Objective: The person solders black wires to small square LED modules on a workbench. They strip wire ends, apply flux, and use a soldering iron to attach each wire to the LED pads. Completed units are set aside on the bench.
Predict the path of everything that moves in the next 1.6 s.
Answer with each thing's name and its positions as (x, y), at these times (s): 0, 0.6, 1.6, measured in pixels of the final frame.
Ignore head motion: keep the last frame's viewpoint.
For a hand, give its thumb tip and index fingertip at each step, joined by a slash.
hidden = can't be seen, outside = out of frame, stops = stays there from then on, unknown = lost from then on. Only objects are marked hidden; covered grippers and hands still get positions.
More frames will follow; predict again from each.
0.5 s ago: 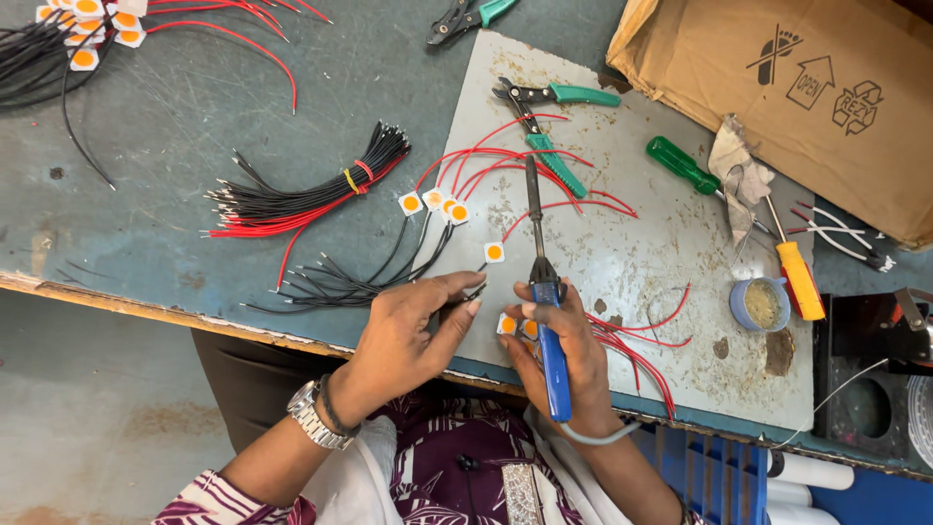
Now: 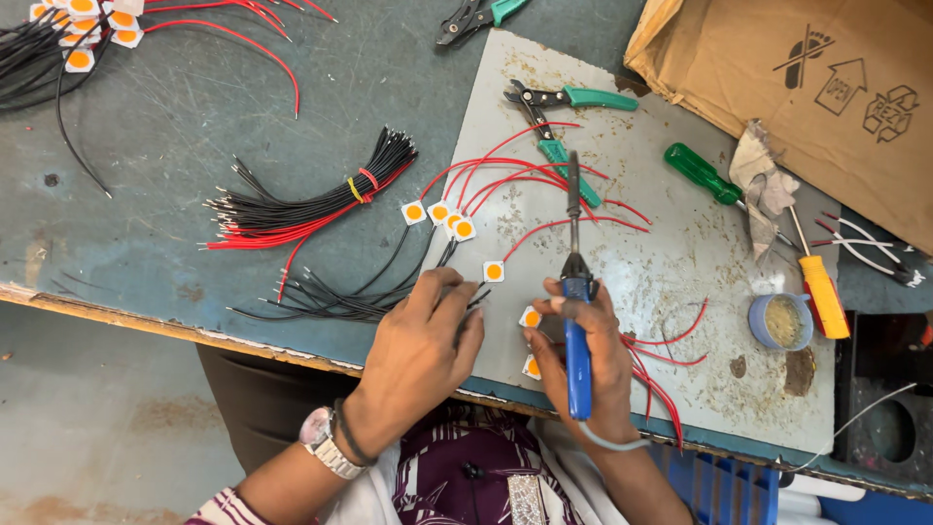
blue-handled soldering iron: (576, 296) (617, 301) (570, 329)
short black wires: (477, 298) (485, 283) (493, 340)
square LED module with red wire: (531, 318) (536, 309) (522, 340)
left hand: (478, 317)/(471, 292) (484, 302)/(478, 282) (489, 352)/(500, 337)
right hand: (526, 333)/(560, 298) (572, 329)/(601, 299) (549, 355)/(556, 333)

